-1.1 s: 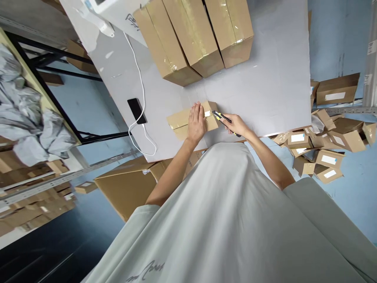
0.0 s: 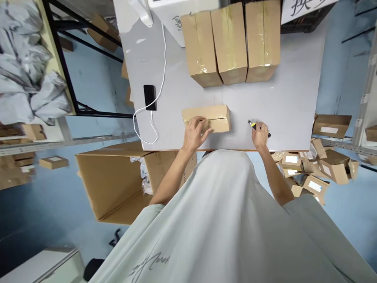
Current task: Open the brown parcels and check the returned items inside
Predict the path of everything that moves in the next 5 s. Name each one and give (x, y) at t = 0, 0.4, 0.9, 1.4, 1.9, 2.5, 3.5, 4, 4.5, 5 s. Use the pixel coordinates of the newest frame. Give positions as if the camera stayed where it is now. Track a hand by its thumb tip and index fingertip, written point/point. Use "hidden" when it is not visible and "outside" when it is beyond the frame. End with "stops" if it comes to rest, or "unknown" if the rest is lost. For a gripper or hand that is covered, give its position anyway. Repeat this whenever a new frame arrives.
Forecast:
small brown cardboard parcel: (206, 119) (208, 118) (211, 120) (210, 126) (211, 124) (210, 120) stops
pink booklet with child picture: hidden hidden hidden (191, 127) (191, 127) (191, 127) (200, 123) stops
left hand: (211, 129)/(208, 121) (208, 131)/(208, 121) (210, 132)/(208, 123) (192, 135)/(191, 126) (189, 116)/(193, 108) (200, 117)/(199, 102) (206, 130)/(193, 109) (207, 127)/(194, 109) stops
right hand: (253, 129)/(254, 121) (227, 130)/(224, 118) (229, 130)/(227, 120) (224, 143)/(229, 141) (221, 138)/(226, 130) (219, 135)/(224, 128) (216, 120)/(223, 110) (214, 117)/(218, 114) (209, 116)/(212, 113) (211, 116)/(213, 114)

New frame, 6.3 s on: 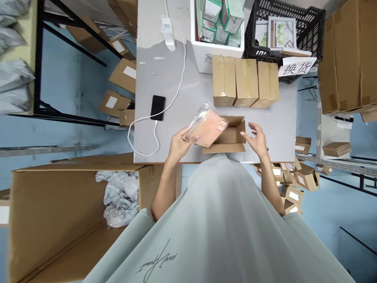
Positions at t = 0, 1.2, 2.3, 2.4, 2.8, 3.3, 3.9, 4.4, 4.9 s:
small brown cardboard parcel: (227, 134) (289, 135) stops
pink booklet with child picture: (210, 129) (232, 131) (221, 139) (219, 140) (222, 141) (229, 142) (237, 145) (239, 145) (242, 143)
clear plastic bag: (204, 127) (227, 128) (217, 138) (216, 139) (216, 139) (221, 138) (228, 144) (229, 144) (233, 143)
left hand: (200, 136)/(196, 132) (229, 135)/(220, 136) (208, 146)/(206, 142) (208, 146)/(207, 142) (201, 145)/(199, 141) (201, 144)/(197, 141) (213, 137)/(208, 140) (216, 139)/(208, 144) (220, 141)/(215, 144)
right hand: (240, 133)/(245, 124) (296, 153)/(294, 154) (222, 142)/(227, 141) unknown

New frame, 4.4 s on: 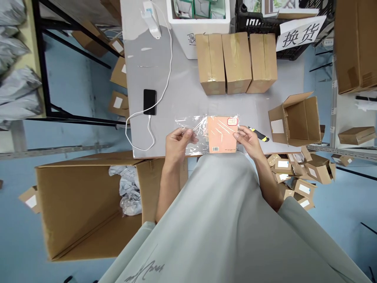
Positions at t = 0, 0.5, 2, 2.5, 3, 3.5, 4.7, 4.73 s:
pink booklet with child picture: (223, 134) (225, 132) (224, 133) (214, 131) (213, 134) (216, 137) (218, 130) (219, 130)
clear plastic bag: (210, 134) (214, 131) (231, 130) (227, 128) (224, 129) (222, 133) (222, 128) (222, 128)
left hand: (194, 128)/(190, 134) (195, 129)/(196, 134) (217, 141)/(217, 141) (212, 142)/(208, 137) (216, 148)/(209, 137) (216, 148)/(215, 139) (222, 143)/(216, 134) (222, 143)/(216, 134)
right hand: (234, 134)/(232, 131) (237, 129)/(234, 129) (244, 132)/(231, 131) (249, 132)/(248, 133) (217, 155)/(216, 139) (214, 150)/(210, 140) (219, 151)/(215, 141) (217, 152)/(216, 143)

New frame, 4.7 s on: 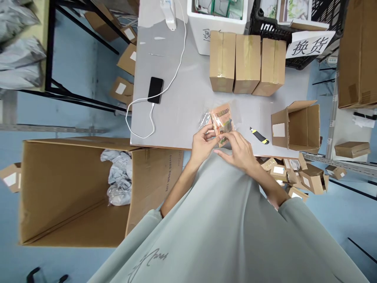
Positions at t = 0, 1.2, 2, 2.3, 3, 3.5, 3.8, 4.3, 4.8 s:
pink booklet with child picture: (223, 124) (220, 122) (223, 131) (216, 128) (204, 139) (178, 138) (182, 136) (184, 137) (191, 136)
clear plastic bag: (226, 122) (226, 119) (229, 131) (225, 129) (225, 138) (203, 139) (205, 135) (203, 136) (211, 136)
left hand: (225, 136)/(220, 128) (221, 131)/(213, 127) (215, 135)/(213, 127) (208, 133)/(205, 124) (196, 138)/(197, 130) (170, 129)/(177, 126) (169, 129)/(179, 125) (170, 130)/(179, 125) (178, 131)/(186, 125)
right hand: (218, 145)/(219, 136) (232, 136)/(231, 139) (240, 128)/(247, 119) (249, 127)/(254, 119) (241, 117)/(247, 122) (238, 117)/(247, 120) (221, 122)/(226, 120) (219, 111)/(221, 118) (207, 140)/(207, 139)

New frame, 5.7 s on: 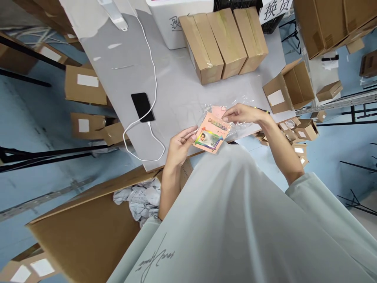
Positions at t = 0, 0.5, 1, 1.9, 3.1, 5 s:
pink booklet with child picture: (211, 134) (209, 130) (230, 104) (224, 117) (248, 89) (248, 89)
clear plastic bag: (227, 127) (221, 128) (185, 132) (201, 128) (295, 85) hidden
left hand: (199, 135)/(198, 127) (194, 134)/(195, 128) (169, 137)/(168, 134) (200, 126)/(192, 119) (291, 71)/(282, 67) (219, 116)/(216, 119)
right hand: (221, 124)/(225, 125) (220, 122)/(224, 121) (239, 91)/(244, 96) (224, 110)/(226, 112) (290, 97)/(289, 95) (226, 114)/(225, 116)

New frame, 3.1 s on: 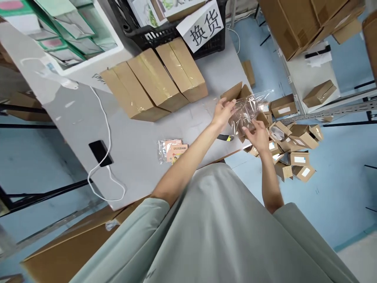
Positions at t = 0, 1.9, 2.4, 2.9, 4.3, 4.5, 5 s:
bagged pink booklet with tree picture: (170, 149) (171, 152) (174, 153) (163, 161) (145, 167) (140, 168) (135, 169)
left hand: (234, 100)/(227, 94) (165, 159)/(163, 162) (162, 159)/(161, 158) (147, 170)/(155, 163) (125, 182)/(132, 168) (121, 181)/(131, 167) (117, 180)/(128, 166)
right hand: (244, 127)/(248, 121) (182, 150)/(185, 149) (161, 153)/(164, 155) (173, 142)/(176, 150) (174, 147)/(183, 133) (168, 153)/(178, 133) (166, 166)/(178, 156)

